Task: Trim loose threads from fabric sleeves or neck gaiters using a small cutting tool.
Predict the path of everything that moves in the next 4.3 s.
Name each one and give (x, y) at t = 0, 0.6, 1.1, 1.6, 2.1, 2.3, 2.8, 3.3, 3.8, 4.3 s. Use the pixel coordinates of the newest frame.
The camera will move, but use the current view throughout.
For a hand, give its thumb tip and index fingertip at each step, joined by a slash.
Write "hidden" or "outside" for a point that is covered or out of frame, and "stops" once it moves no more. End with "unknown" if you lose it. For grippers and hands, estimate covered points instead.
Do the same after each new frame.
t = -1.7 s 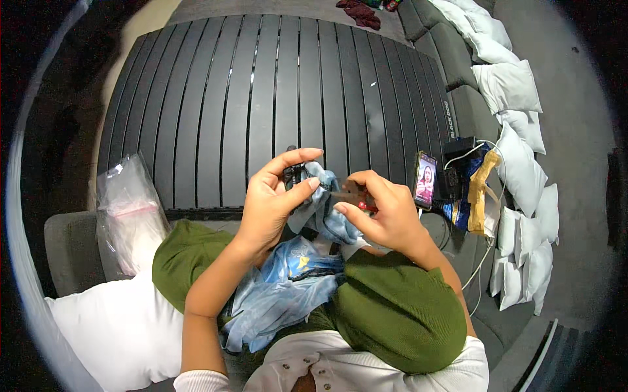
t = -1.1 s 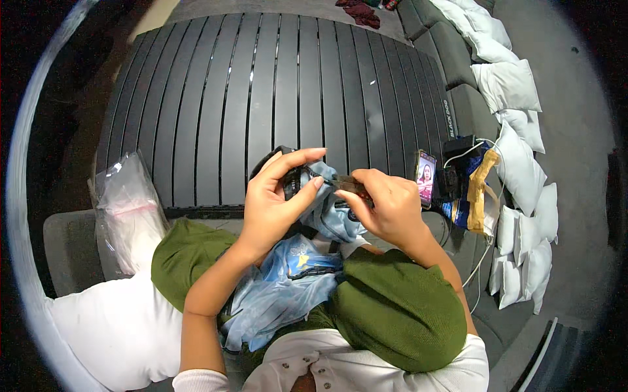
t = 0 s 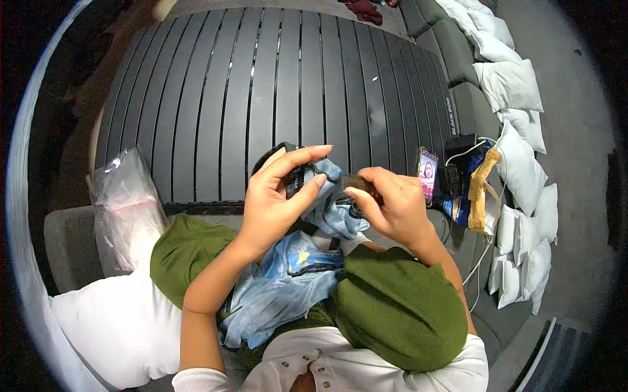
camouflage arm sleeve with pale blue inside: (327, 203) (327, 205) (328, 206) (329, 199) (326, 204) (325, 203) (329, 202) (328, 196) (323, 182) (275, 180)
red thread snips: (361, 187) (357, 192) (362, 193) (374, 183) (361, 192) (360, 191) (364, 187) (369, 149) (383, 144) (383, 144)
left hand: (321, 181)/(324, 150) (323, 183)/(328, 151) (325, 184)/(328, 151) (327, 184)/(330, 152) (325, 183)/(326, 151) (327, 183)/(328, 152) (327, 185)/(330, 154) (319, 177)/(319, 144) (284, 153)/(274, 110) (216, 143)/(203, 129)
right hand: (351, 193)/(362, 178) (346, 198)/(358, 184) (349, 197)/(360, 183) (358, 187)/(369, 173) (347, 197)/(357, 179) (344, 198)/(356, 181) (354, 191)/(364, 183) (361, 152)/(374, 148) (347, 163)/(345, 138) (346, 219)/(355, 212)

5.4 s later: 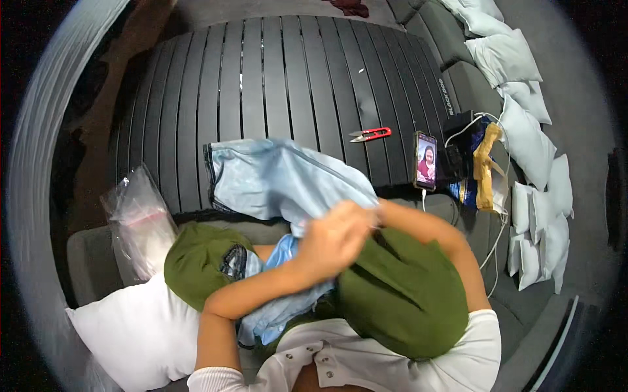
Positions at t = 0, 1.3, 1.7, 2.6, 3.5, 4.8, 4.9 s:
camouflage arm sleeve with pale blue inside: (294, 181) (331, 165) (321, 168) (312, 159) (323, 169) (337, 137) (348, 134)
red thread snips: (371, 134) (371, 134) (371, 134) hidden hidden (420, 100) (422, 93)
left hand: (381, 226)/(391, 211) (425, 246)/(428, 244) (266, 119)/(263, 130) (238, 154)/(233, 153) (236, 136)/(248, 139) (299, 158)/(309, 127) (310, 157)/(320, 127)
right hand: (397, 205)/(385, 201) (403, 224)/(401, 223) (335, 175)/(320, 159) (406, 143)/(399, 129) (411, 123)/(404, 117) (417, 106)/(420, 114) (420, 102)/(421, 112)

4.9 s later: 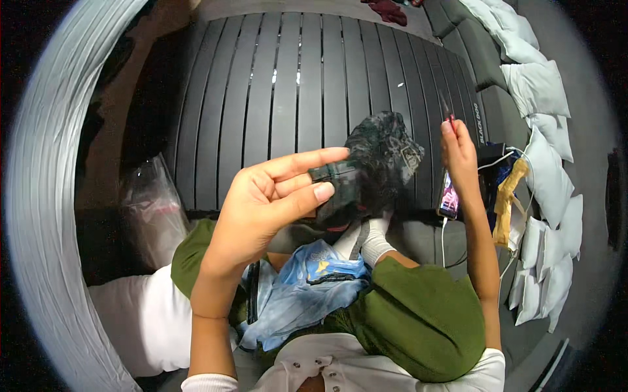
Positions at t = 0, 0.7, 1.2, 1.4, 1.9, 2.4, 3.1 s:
camouflage arm sleeve with pale blue inside: (371, 169) (375, 158) (374, 157) (370, 157) (367, 157) stops
red thread snips: (450, 118) (363, 215) (362, 212) (366, 211) (365, 208) (374, 204) (381, 210)
left hand: (325, 195)/(339, 155) (333, 218)/(329, 160) (333, 217)/(305, 147) (331, 208)/(296, 139) (329, 208)/(295, 137) (330, 207)/(306, 145) (317, 179)/(324, 150)
right hand: (444, 124)/(444, 135) (347, 229)/(369, 211) (352, 228)/(372, 208) (355, 222)/(373, 206) (355, 225)/(374, 209) (364, 218)/(381, 205) (370, 223)/(383, 204)

